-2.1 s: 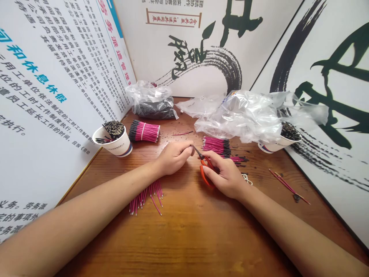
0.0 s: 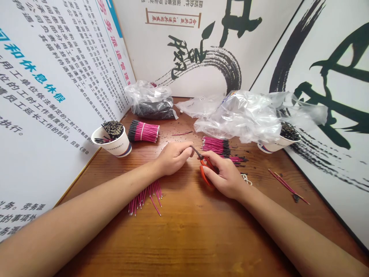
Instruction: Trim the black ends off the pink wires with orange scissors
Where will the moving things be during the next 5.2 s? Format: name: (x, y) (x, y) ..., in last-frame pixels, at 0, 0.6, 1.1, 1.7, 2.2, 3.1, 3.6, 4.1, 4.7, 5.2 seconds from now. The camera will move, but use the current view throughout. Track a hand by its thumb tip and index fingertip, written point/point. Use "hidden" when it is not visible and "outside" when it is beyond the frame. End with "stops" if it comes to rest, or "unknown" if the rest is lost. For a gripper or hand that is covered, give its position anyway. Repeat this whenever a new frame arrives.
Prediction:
orange-handled scissors: (204, 163) (204, 164) (204, 163) (204, 163) (204, 163) (204, 163) (205, 163) (205, 163) (206, 161) (208, 153)
right hand: (202, 168)/(198, 160) (202, 168)/(199, 161) (202, 168)/(199, 161) (203, 169)/(199, 162) (203, 168)/(200, 162) (201, 167)/(199, 161) (202, 167)/(201, 161) (203, 167)/(200, 161) (204, 168)/(201, 159) (203, 168)/(207, 143)

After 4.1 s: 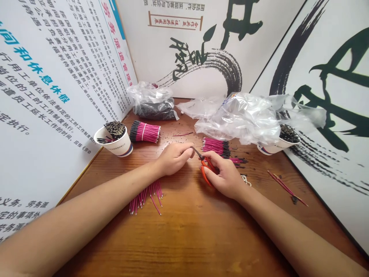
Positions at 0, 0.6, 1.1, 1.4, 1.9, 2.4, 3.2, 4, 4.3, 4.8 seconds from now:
orange-handled scissors: (205, 164) (206, 162) (208, 154) (204, 155) (203, 161) stops
small bunch of black-tipped pink wires: (193, 152) (193, 151) (192, 150) (191, 149) (189, 144) (187, 147) stops
left hand: (192, 149)/(189, 160) (192, 150)/(190, 160) (192, 149)/(190, 160) (191, 147)/(189, 158) (189, 143)/(184, 153) (188, 141)/(175, 151) stops
right hand: (203, 168)/(200, 162) (204, 169)/(201, 160) (203, 169)/(207, 144) (202, 173)/(204, 142) (202, 169)/(197, 156) stops

